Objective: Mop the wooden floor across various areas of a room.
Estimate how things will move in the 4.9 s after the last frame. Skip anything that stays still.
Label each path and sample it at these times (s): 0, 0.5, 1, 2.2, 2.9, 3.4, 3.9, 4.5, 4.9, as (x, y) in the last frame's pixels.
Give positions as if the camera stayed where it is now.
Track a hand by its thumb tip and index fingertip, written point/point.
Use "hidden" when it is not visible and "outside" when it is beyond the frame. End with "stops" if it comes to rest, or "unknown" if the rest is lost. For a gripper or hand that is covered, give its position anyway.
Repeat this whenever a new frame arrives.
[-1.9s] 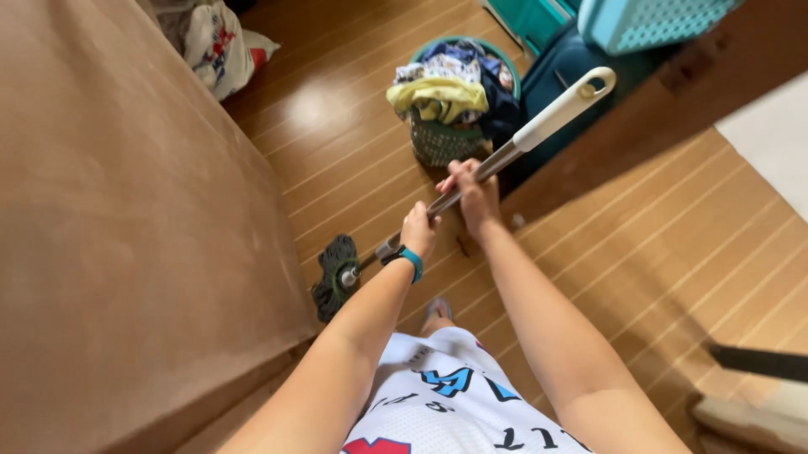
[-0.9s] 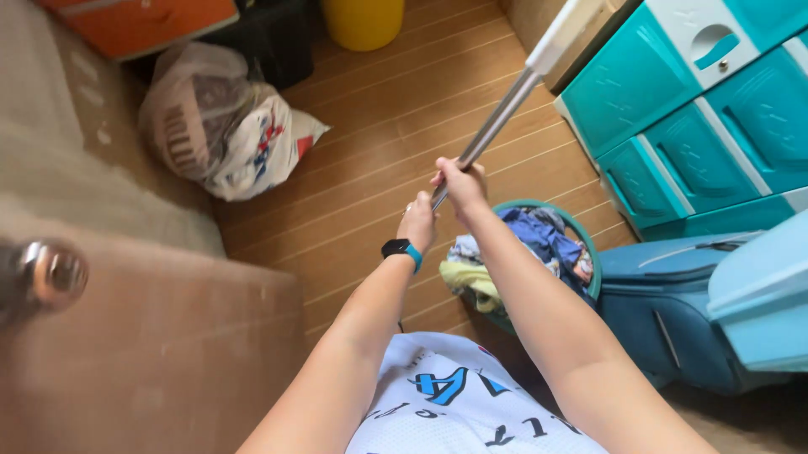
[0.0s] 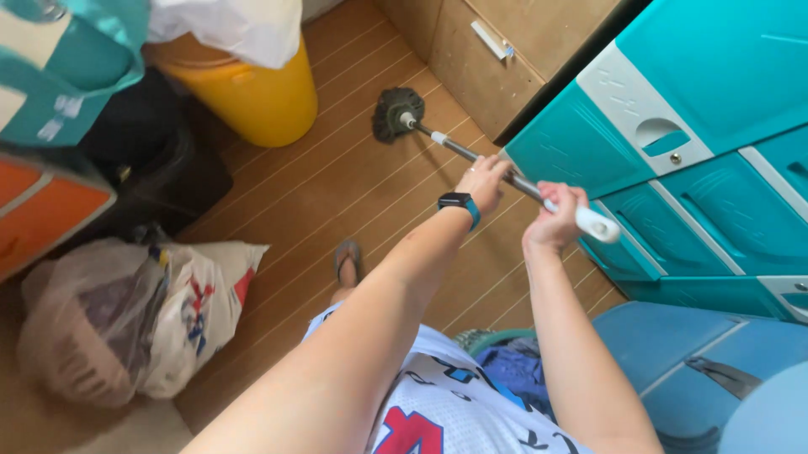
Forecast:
mop with metal handle: (465, 153) (392, 16) outside outside (502, 93) (441, 42) (474, 61) (404, 18) (493, 125)
left hand: (498, 189)/(506, 163) (431, 64)/(432, 57) (428, 19)/(418, 21) (447, 59)/(446, 54) (531, 159)/(527, 154) (462, 109)/(462, 99) (503, 127)/(506, 123) (424, 82)/(426, 80) (519, 189)/(517, 192)
right hand: (562, 186)/(564, 194) (465, 46)/(464, 54) outside (506, 7)/(492, 22) (607, 146)/(596, 147) (511, 67)/(501, 82) (574, 99)/(569, 103) (467, 54)/(460, 57) (589, 215)/(580, 222)

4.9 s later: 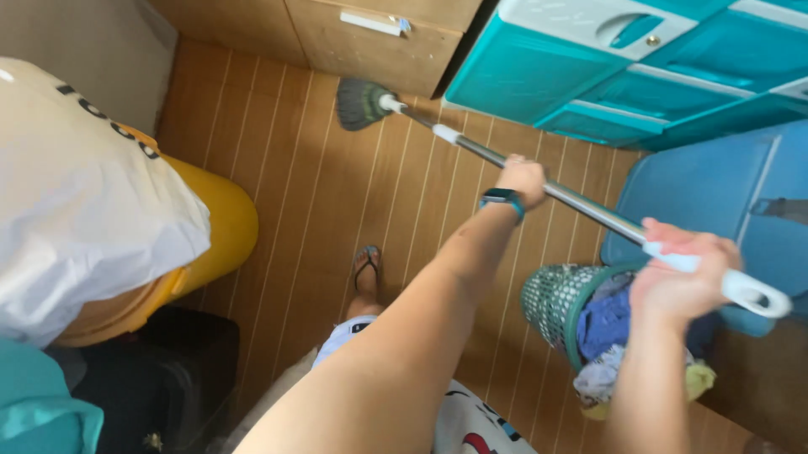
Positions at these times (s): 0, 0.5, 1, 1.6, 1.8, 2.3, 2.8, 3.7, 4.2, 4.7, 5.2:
mop with metal handle: (485, 153) (377, 174) (385, 191) (601, 303) (544, 300) (701, 268) (738, 282) (759, 292) (604, 313) (746, 355) (457, 339)
left hand: (541, 183)/(537, 184) (432, 189)/(432, 185) (433, 197)/(433, 193) (625, 319)/(620, 313) (567, 296)/(564, 291) (713, 295)/(706, 291) (729, 290)/(726, 277) (776, 316)/(770, 307) (606, 287)/(597, 288) (752, 341)/(745, 327) (492, 290)/(483, 282)
right hand: (706, 248)/(698, 258) (533, 215)/(531, 226) (544, 240)/(535, 250) outside (762, 420)/(748, 433) outside outside outside outside outside outside/(647, 449)

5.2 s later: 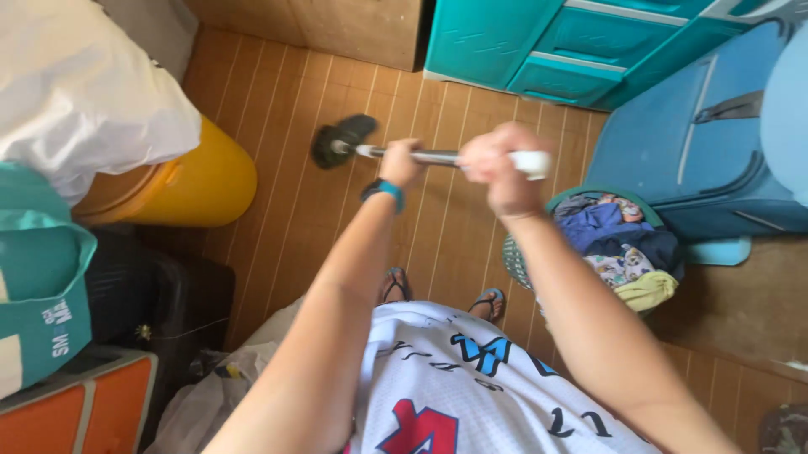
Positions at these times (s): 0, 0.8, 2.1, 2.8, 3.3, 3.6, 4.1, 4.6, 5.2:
mop with metal handle: (379, 153) (368, 151) (479, 179) (297, 216) (226, 219) (213, 224) (192, 216) (323, 176) (375, 137)
left hand: (433, 160)/(426, 153) (422, 160)/(418, 159) (525, 176)/(525, 178) (348, 210)/(344, 213) (293, 214)/(288, 222) (283, 224)/(278, 231) (258, 238)/(213, 226) (371, 137)/(370, 141) (408, 101)/(407, 106)
right hand: (500, 147)/(502, 158) (492, 152)/(491, 164) (738, 138)/(733, 153) (410, 190)/(416, 198) (280, 205)/(291, 209) (276, 207)/(285, 213) (231, 226)/(227, 226) (414, 70)/(414, 76) (468, 14)/(465, 24)

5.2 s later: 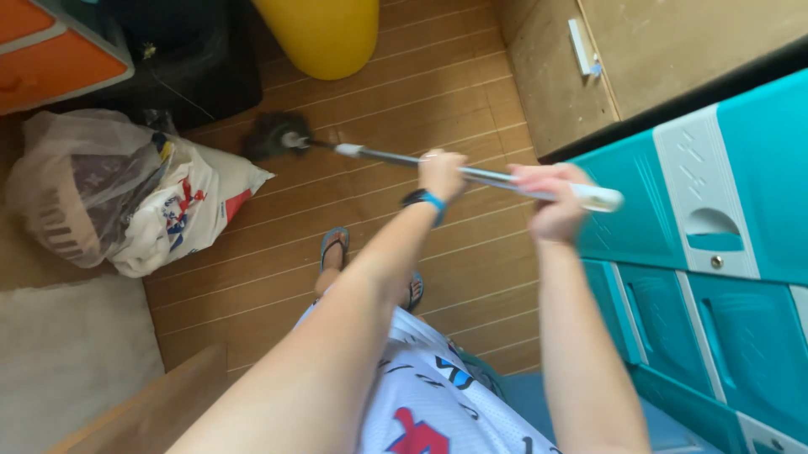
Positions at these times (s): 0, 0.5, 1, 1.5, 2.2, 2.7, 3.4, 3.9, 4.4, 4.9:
mop with metal handle: (400, 159) (510, 195) (220, 224) (410, 337) (304, 391) (353, 346) (246, 390) (354, 401) (225, 382) outside
left hand: (467, 171)/(462, 173) (579, 236)/(583, 236) (294, 230)/(293, 228) (484, 380)/(484, 376) (398, 374)/(393, 371) (435, 369)/(437, 367) (336, 367)/(334, 365) (449, 430)/(449, 425) (306, 357)/(301, 359) outside
right hand: (548, 183)/(537, 186) (679, 279)/(668, 294) (283, 284)/(277, 291) outside outside outside (369, 439)/(368, 449) outside (330, 429)/(325, 438) outside

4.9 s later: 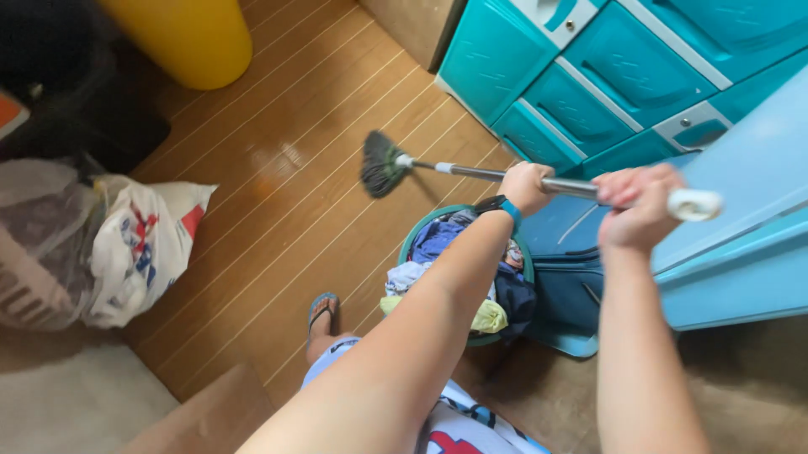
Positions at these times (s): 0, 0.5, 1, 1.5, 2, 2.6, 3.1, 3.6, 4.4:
mop with metal handle: (485, 174) (398, 164) (461, 173) (548, 198) (399, 175) (540, 209) (380, 219) (366, 238) (395, 221)
green laundry basket of clothes: (499, 277) (499, 277) (499, 277) (499, 277) (499, 277) (499, 277) (499, 277) (499, 277) (453, 261)
left hand: (557, 186)/(547, 188) (476, 182)/(472, 179) (517, 223)/(518, 219) (570, 268)/(567, 265) (453, 219)/(451, 217) (568, 263)/(562, 257) (447, 252)/(440, 247) (424, 252)/(427, 252) (447, 233)/(445, 231)
right hand: (645, 180)/(640, 195) (553, 151)/(548, 170) (643, 236)/(602, 241) (619, 254)/(606, 268) (534, 220)/(522, 231) (641, 285)/(614, 293) (532, 258)/(525, 270) (531, 281)/(508, 262) (457, 314)/(447, 316)

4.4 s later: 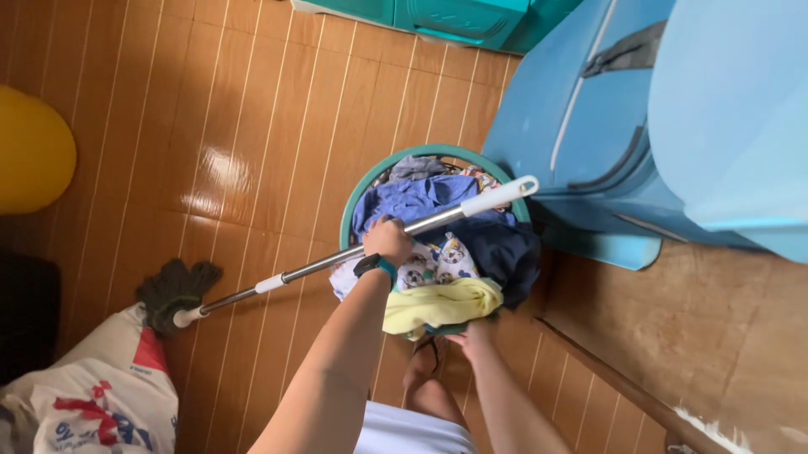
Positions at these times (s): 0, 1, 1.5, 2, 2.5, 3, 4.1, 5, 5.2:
mop with metal handle: (335, 260) (256, 254) (492, 299) outside outside outside outside (620, 363) (632, 386)
green laundry basket of clothes: (436, 246) (348, 63) stops
left hand: (404, 234)/(402, 228) (340, 210)/(333, 211) (598, 246)/(594, 244) (393, 406)/(393, 409) (614, 419)/(614, 415) outside outside (600, 331)/(597, 324) (658, 360)/(646, 345)
right hand: (473, 299)/(464, 300) (462, 127)/(395, 140) outside outside outside outside outside outside outside

